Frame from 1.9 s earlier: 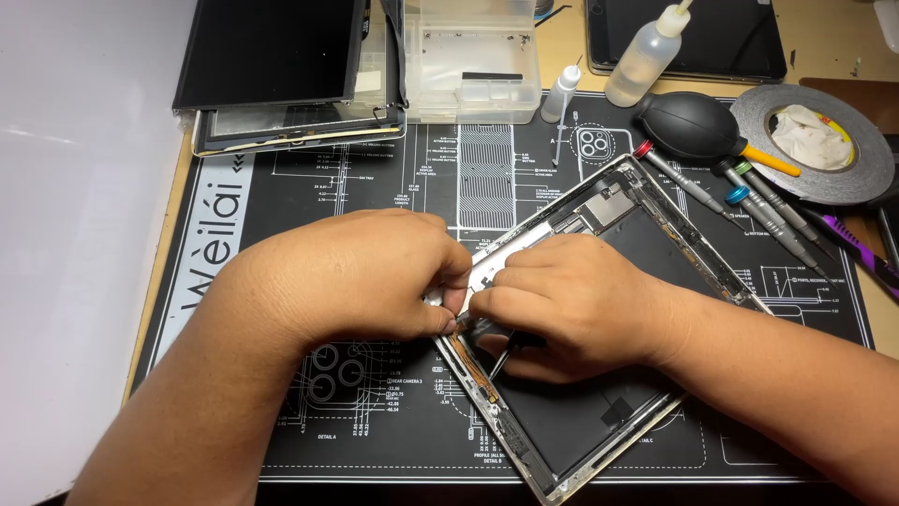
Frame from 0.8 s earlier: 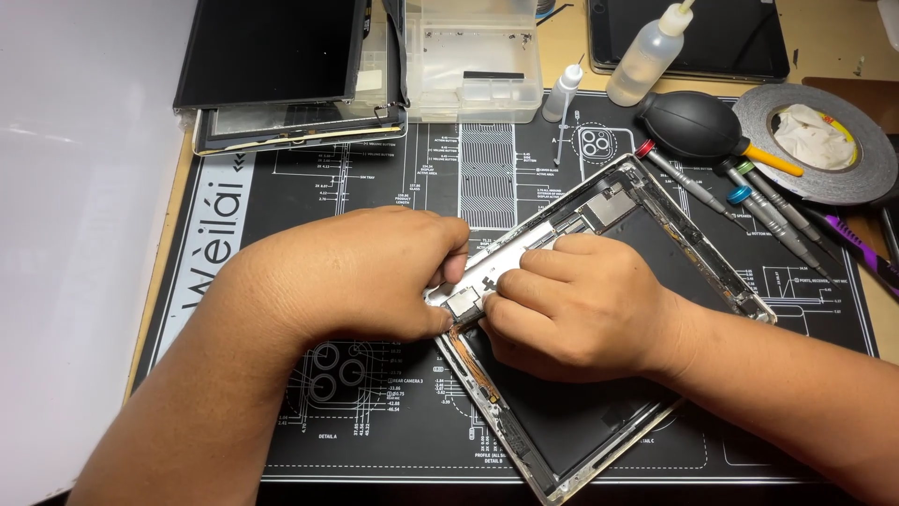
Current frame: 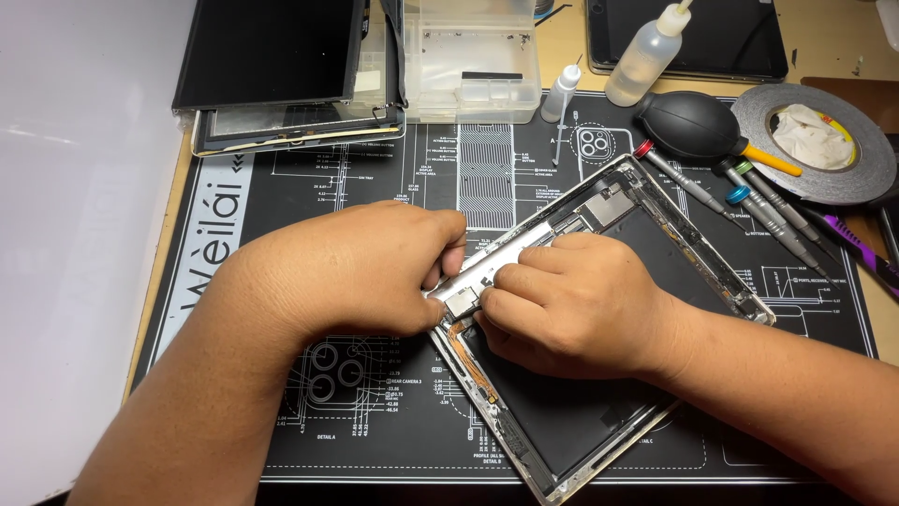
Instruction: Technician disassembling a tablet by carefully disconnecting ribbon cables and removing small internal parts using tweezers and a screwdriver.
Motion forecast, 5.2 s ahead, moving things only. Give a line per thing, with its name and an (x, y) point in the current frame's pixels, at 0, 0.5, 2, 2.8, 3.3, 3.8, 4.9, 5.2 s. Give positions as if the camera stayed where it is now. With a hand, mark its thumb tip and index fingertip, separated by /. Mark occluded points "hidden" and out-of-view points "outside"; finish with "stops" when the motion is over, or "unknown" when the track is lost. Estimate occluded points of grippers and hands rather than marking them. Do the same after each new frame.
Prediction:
black tweezers: hidden hidden hidden hidden (500, 240) (677, 173) hidden hidden
left hand: (421, 300)/(440, 286) (419, 299)/(440, 286) (424, 300)/(441, 287) (435, 277)/(440, 283) (437, 283)/(443, 284) (443, 271)/(451, 276) (480, 254)/(465, 245) (481, 261)/(463, 252)
right hand: (480, 308)/(523, 314) (477, 306)/(516, 319) (479, 309)/(495, 309) (481, 309)/(494, 306) (518, 244)/(517, 239) (637, 154)/(615, 125) (773, 249)/(786, 255) (785, 245)/(790, 261)

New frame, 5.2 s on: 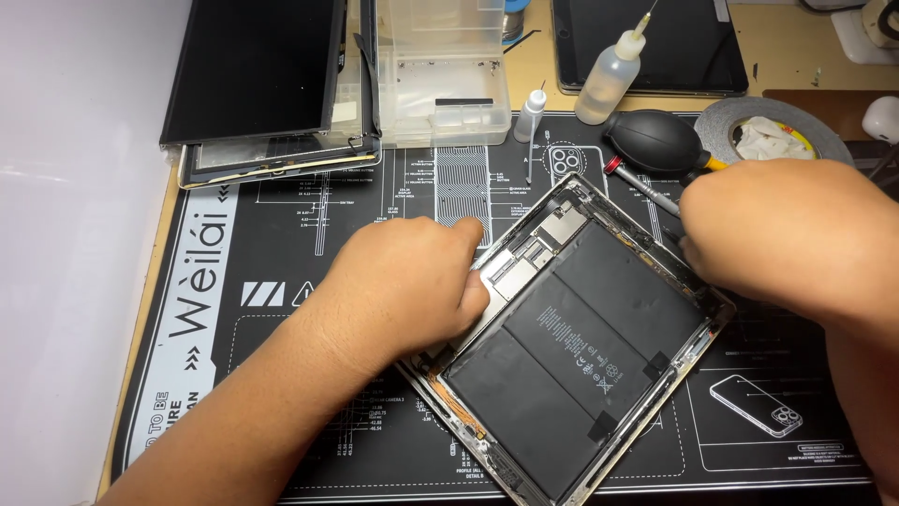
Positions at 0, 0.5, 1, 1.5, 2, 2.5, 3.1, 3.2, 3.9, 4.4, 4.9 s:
opened tablet chassis with battery: (566, 347) (563, 349) (561, 349) (554, 358) (544, 358) (532, 355) stops
left hand: (460, 277)/(443, 269) (479, 265)/(454, 258) (463, 255)/(456, 261) (453, 267)/(467, 268) (471, 261)/(479, 256) (471, 240)/(476, 248) (470, 250)/(470, 252) (470, 249)/(469, 253) (515, 276)/(478, 249) (513, 276)/(489, 246) (509, 276)/(492, 244)
right hand: (747, 251)/(755, 266) (626, 239)/(657, 236) (640, 252)/(670, 245) (638, 251)/(706, 276) (634, 268)/(707, 284) (632, 269)/(706, 286) (553, 243)/(583, 235) (554, 246)/(584, 238) (559, 253)/(586, 251) (561, 260)/(565, 275) (548, 269)/(553, 297)

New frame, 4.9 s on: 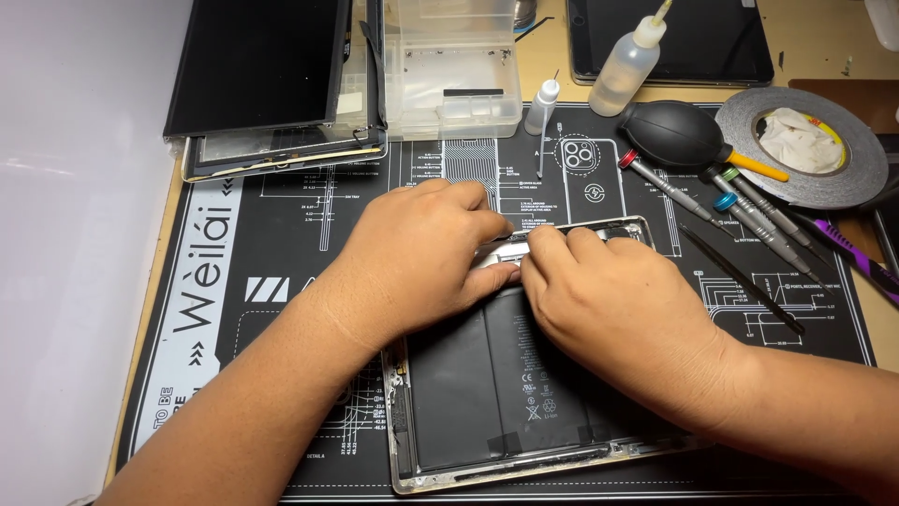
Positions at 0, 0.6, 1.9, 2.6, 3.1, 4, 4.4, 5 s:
right hand: (557, 266)/(562, 296) (546, 269)/(554, 291) (570, 256)/(593, 257) (581, 268)/(584, 268) (586, 268)/(578, 265) (572, 247)/(576, 240) (564, 258)/(568, 246) (550, 261)/(572, 251)

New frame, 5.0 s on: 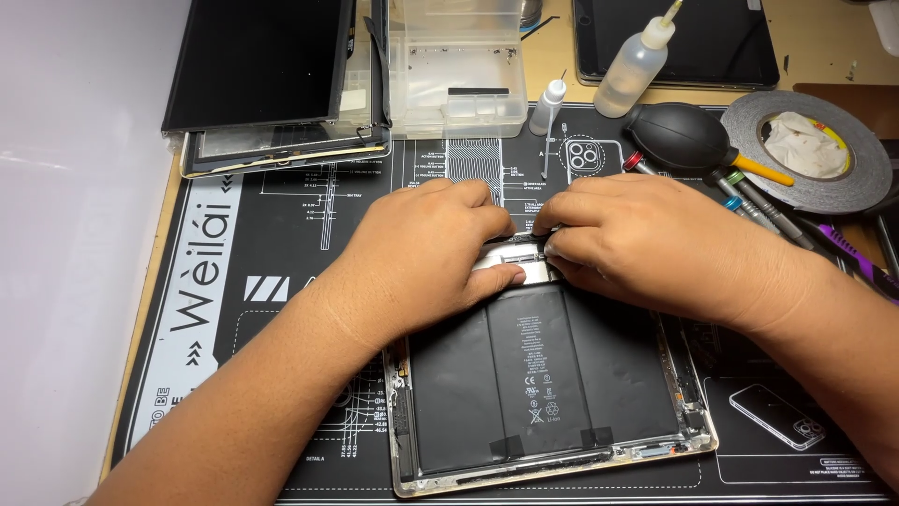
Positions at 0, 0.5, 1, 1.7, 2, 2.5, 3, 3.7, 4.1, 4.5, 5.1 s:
opened tablet chassis with battery: (542, 358) (543, 358) (543, 360) (543, 358) (544, 357) (555, 362) (456, 361) (446, 359) stops
red-capped precision screwdriver: (641, 166) (641, 166) (641, 166) (641, 166) (641, 166) (641, 166) (641, 166) (641, 166) (641, 166) (641, 166) (641, 186)
left hand: (522, 277)/(500, 238) (522, 275)/(496, 244) (522, 275)/(492, 245) (514, 248)/(492, 239) (485, 240)/(469, 236) (484, 231)/(456, 248) (373, 183)/(403, 184) (357, 226)/(384, 188) (351, 228)/(371, 190) (366, 228)/(374, 192) (345, 232)/(372, 185)
right hand: (554, 263)/(576, 254) (550, 261)/(581, 260) (549, 259)/(580, 258) (572, 234)/(568, 223) (543, 244)/(552, 230) (558, 228)/(589, 259) (540, 241)/(581, 279) (518, 249)/(524, 279) (519, 248)/(511, 253) (557, 230)/(559, 240) (703, 202)/(677, 210)

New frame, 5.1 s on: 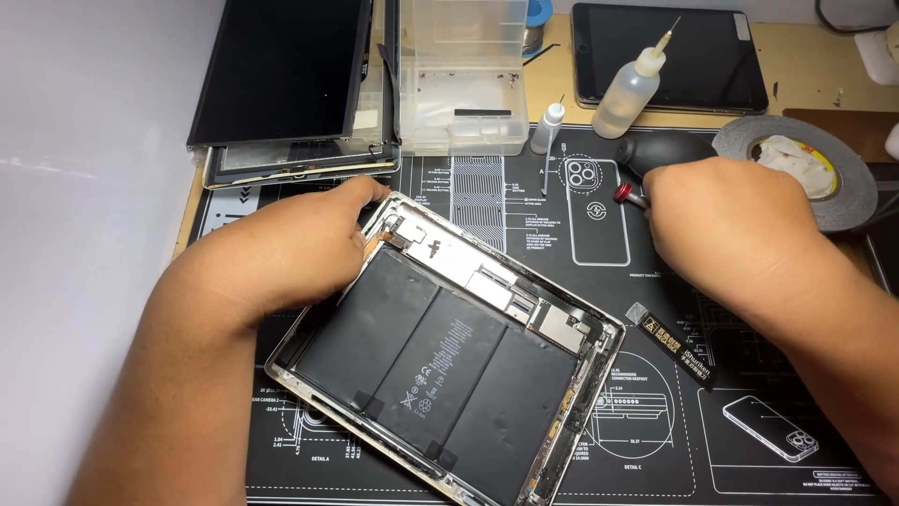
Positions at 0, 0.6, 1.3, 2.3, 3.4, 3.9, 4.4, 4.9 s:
red-capped precision screwdriver: (636, 201) (561, 179) (554, 170) (538, 210) (491, 213) (487, 181) (460, 117) (470, 158)
left hand: (358, 239)/(383, 197) (375, 243)/(392, 206) (368, 240)/(391, 205) (378, 245)/(390, 203) (374, 243)/(390, 212) (363, 242)/(387, 207) (362, 239)/(386, 201) (372, 236)/(389, 206)
right hand: (695, 217)/(672, 225) (568, 179)/(567, 175) (563, 169)/(563, 164) (539, 222)/(512, 198) (531, 204)/(530, 198) (506, 188)/(513, 166) (486, 130)/(494, 135) (474, 169)/(499, 184)

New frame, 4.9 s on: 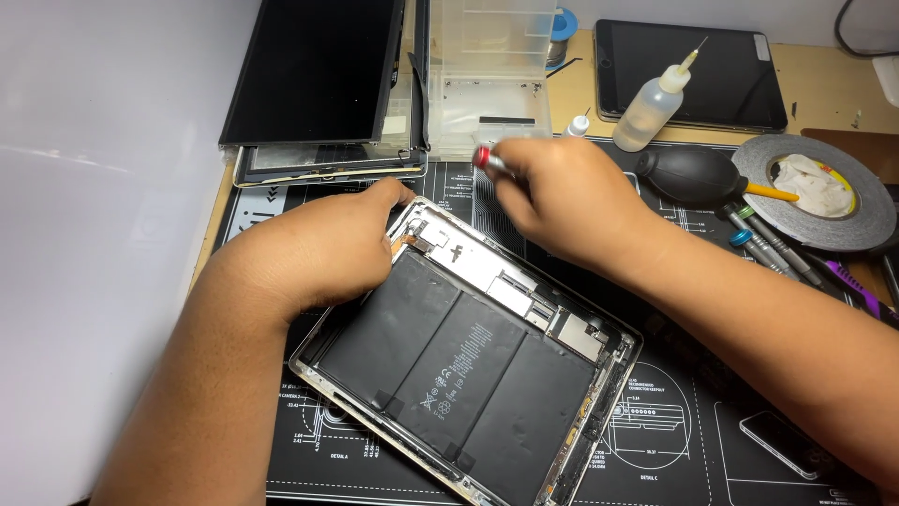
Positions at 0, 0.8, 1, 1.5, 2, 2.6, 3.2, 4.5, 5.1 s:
opened tablet chassis with battery: (468, 364) (466, 363) (465, 362) (467, 362) (467, 364) (466, 365) (464, 364) (513, 333) (527, 349)
red-capped precision screwdriver: (499, 166) (484, 207) (472, 211) (500, 143) (489, 126) (506, 143) (534, 124) (609, 468) (515, 492)
left hand: (400, 238)/(414, 210) (395, 245)/(415, 217) (397, 248)/(414, 220) (386, 243)/(415, 214) (395, 244)/(413, 209) (388, 244)/(411, 219) (382, 245)/(392, 228) (474, 211)/(493, 168) (534, 225)/(569, 194)
right hand: (498, 176)/(521, 192) (498, 221)/(511, 222) (511, 213)/(511, 211) (506, 155)/(518, 145) (514, 135)/(517, 145) (515, 149)/(525, 162) (533, 129)/(538, 145) (591, 503)/(636, 430) (525, 436)/(557, 452)

